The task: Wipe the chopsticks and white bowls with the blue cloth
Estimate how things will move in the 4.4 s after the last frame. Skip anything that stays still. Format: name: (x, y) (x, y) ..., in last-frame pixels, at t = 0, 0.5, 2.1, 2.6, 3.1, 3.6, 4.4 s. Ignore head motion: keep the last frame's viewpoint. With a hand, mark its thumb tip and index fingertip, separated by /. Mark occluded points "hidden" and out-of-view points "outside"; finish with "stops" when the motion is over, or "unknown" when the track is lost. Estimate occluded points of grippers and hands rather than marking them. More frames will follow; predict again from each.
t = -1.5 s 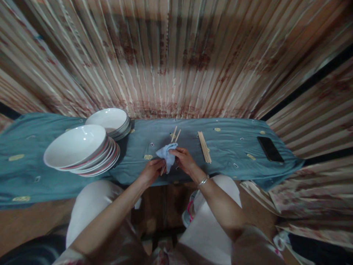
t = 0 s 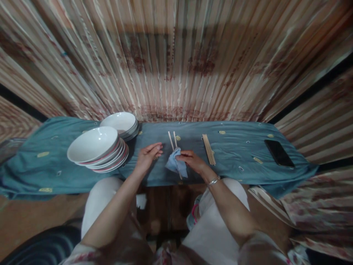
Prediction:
light blue cloth: (176, 163) (175, 173) (199, 172) (228, 154) (232, 152) (231, 153) (219, 151)
pair of wooden chopsticks: (176, 155) (173, 163) (182, 166) (193, 148) (204, 145) (206, 148) (206, 149)
left hand: (163, 147)/(163, 144) (170, 148)/(168, 148) (171, 165)/(170, 169) (194, 152)/(191, 154) (208, 147)/(206, 151) (212, 153)/(210, 154) (209, 158)/(208, 153)
right hand: (174, 158)/(173, 158) (172, 168)/(174, 170) (196, 170)/(201, 173) (227, 148)/(227, 153) (234, 146)/(232, 152) (232, 146)/(233, 153) (221, 145)/(220, 149)

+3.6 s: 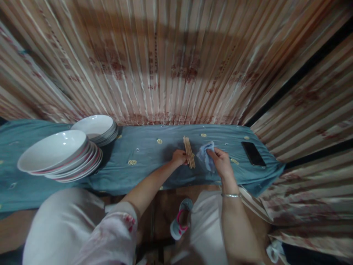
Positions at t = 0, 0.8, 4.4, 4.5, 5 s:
light blue cloth: (206, 156) (195, 154) (115, 144) (132, 148) (168, 156)
white bowl: (53, 152) (53, 152) (85, 140) (109, 142) (153, 147)
left hand: (192, 157)/(190, 157) (189, 162)/(188, 157) (57, 157)/(24, 140) (87, 156)/(60, 138) (145, 154)/(135, 139)
right hand: (206, 150)/(208, 156) (196, 149)/(196, 152) (114, 139)/(114, 139) (132, 140)/(132, 142) (168, 148)/(169, 150)

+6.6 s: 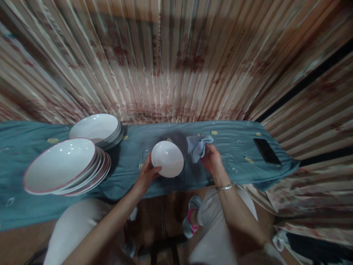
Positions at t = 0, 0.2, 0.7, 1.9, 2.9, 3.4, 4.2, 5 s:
light blue cloth: (197, 147) (173, 155) (168, 161) (174, 154) (163, 160) (165, 150) (174, 150) (177, 178)
right hand: (203, 144)/(201, 143) (185, 152)/(179, 143) (169, 166)/(164, 164) (174, 157)/(174, 159) (161, 163)/(156, 162) (165, 158)/(160, 150) (180, 155)/(174, 151) (180, 172)/(174, 177)

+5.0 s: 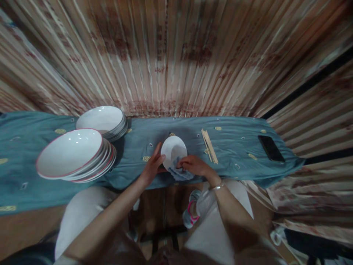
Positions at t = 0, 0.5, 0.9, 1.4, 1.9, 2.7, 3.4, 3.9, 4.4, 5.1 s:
light blue cloth: (179, 171) (167, 169) (163, 159) (168, 148) (174, 146) (178, 156) (176, 170) (171, 161) (171, 150) (173, 161)
right hand: (182, 165)/(176, 170) (172, 165)/(165, 164) (168, 159)/(162, 154) (173, 151)/(168, 142) (179, 149)/(174, 140) (184, 157)/(181, 158) (176, 168)/(170, 168) (172, 164)/(163, 157) (175, 161)/(165, 151) (177, 162)/(173, 162)

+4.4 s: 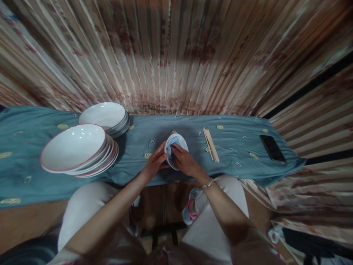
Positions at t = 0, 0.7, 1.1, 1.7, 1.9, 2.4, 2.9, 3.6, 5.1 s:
light blue cloth: (172, 147) (175, 158) (176, 165) (173, 151) (171, 153) (169, 142) (179, 147) (186, 164) (164, 154)
right hand: (176, 158)/(167, 148) (178, 159)/(174, 160) (174, 161)/(170, 164) (173, 152)/(170, 154) (171, 152)/(168, 146) (174, 143)/(170, 136) (185, 145)/(185, 146) (191, 160)/(188, 159) (167, 147)/(167, 151)

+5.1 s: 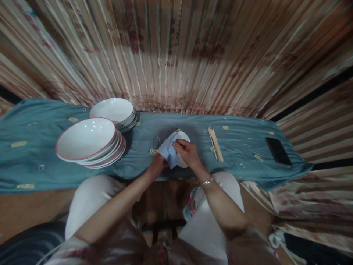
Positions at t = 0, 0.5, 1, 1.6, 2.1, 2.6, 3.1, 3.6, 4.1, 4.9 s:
light blue cloth: (169, 150) (177, 146) (178, 148) (181, 158) (181, 160) (174, 155) (174, 147) (173, 144) (176, 145) (179, 149)
right hand: (173, 143)/(172, 148) (178, 149)/(172, 145) (180, 153)/(177, 152) (179, 158)/(174, 159) (175, 159)/(170, 157) (172, 156)/(165, 147) (173, 155)/(167, 140) (179, 148)/(176, 135) (184, 146)/(182, 138) (181, 153)/(181, 152)

